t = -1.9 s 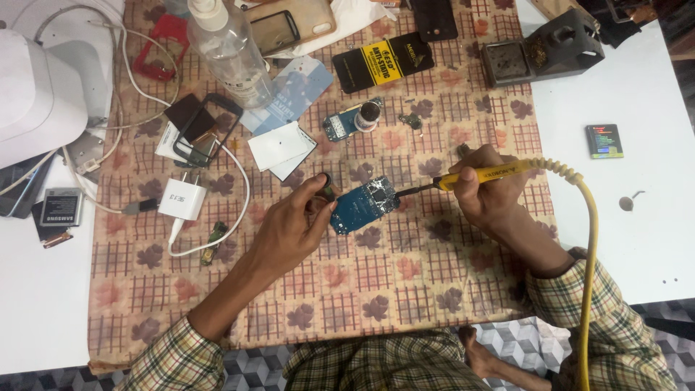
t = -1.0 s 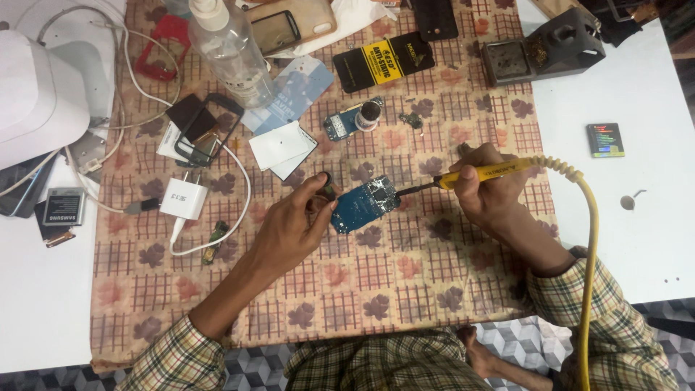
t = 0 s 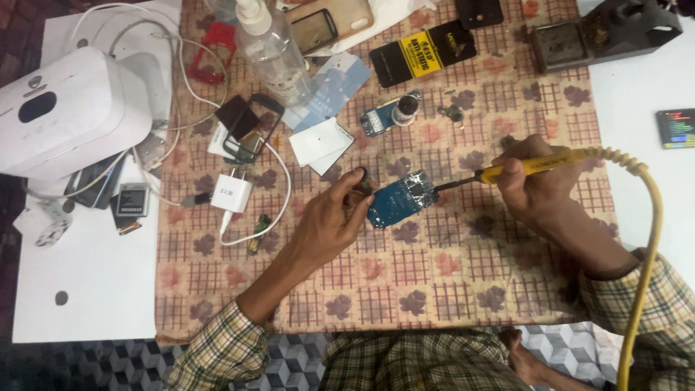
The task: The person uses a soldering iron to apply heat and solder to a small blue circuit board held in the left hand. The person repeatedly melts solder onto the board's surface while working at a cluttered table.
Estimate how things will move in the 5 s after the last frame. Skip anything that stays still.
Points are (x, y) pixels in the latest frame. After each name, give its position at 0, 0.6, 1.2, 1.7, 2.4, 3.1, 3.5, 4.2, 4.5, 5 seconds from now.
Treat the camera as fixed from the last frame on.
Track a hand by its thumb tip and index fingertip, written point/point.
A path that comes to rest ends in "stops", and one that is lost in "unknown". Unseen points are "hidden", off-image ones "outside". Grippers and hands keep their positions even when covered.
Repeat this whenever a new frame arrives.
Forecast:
right hand: (509, 159)/(508, 163) (509, 160)/(511, 165) (511, 159)/(512, 169) (510, 157)/(512, 162) (509, 161)/(513, 165) (505, 162)/(506, 166) (507, 165)/(509, 171) (512, 164)/(512, 170) (518, 162)/(514, 168) (524, 155)/(516, 159)

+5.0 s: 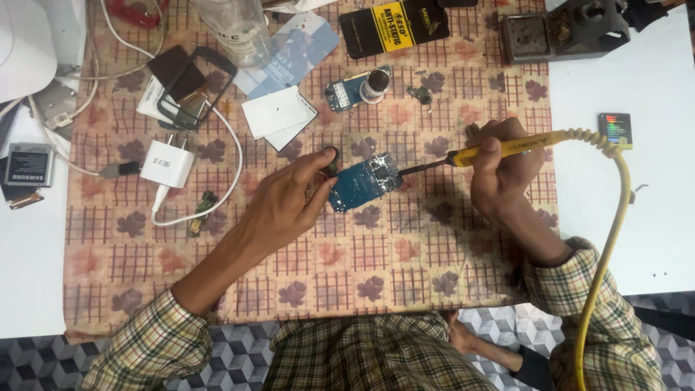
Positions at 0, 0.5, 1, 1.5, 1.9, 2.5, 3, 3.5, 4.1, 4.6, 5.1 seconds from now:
yellow soldering iron: (497, 149) (476, 134) (460, 144) (489, 141) (503, 161) (484, 163) (480, 164) (477, 174) (479, 160) (479, 164) (477, 175)
small round flux jar: (376, 85) (376, 85) (379, 106) (373, 87) stops
right hand: (489, 138)/(479, 142) (457, 128)/(460, 120) (442, 138)/(440, 126) (473, 134)/(476, 123) (500, 150)/(489, 146) (483, 155)/(478, 148) (478, 156)/(470, 151) (473, 168)/(474, 157) (473, 150)/(468, 152) (471, 154)/(466, 154) (450, 164)/(460, 163)

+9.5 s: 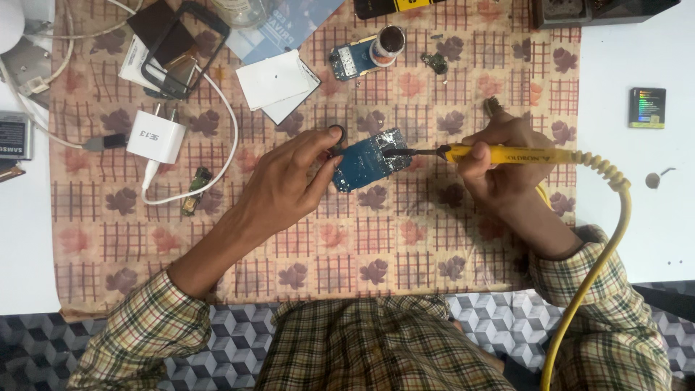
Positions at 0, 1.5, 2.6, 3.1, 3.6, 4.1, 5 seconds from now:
yellow soldering iron: (498, 155) (498, 151) (503, 144) (504, 143) (529, 134) (491, 109) (517, 132)
right hand: (474, 139)/(483, 141) (476, 136)/(484, 139) (479, 128)/(484, 127) (479, 128)/(483, 129) (513, 125)/(524, 125) (465, 103)/(474, 74) (501, 119)/(493, 120)

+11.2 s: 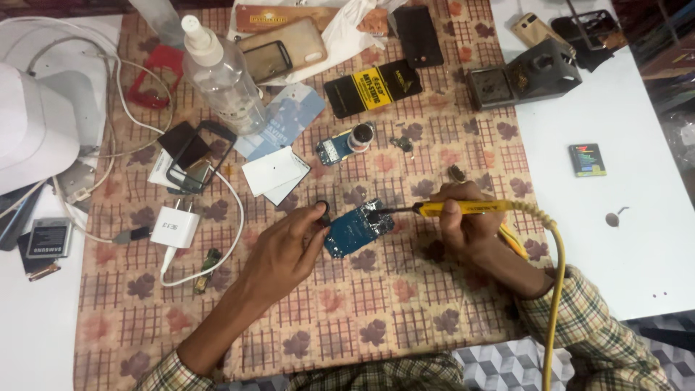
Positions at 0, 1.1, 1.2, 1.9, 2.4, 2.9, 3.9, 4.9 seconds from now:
yellow soldering iron: (460, 207) (468, 182) (466, 182) (469, 176) (465, 178) (463, 181) (463, 183) (462, 187)
right hand: (449, 199)/(444, 201) (464, 173)/(447, 182) (464, 172)/(447, 183) (468, 166)/(449, 177) (463, 168)/(445, 180) (461, 169)/(445, 182) (460, 174)/(445, 184) (460, 177)/(446, 182)

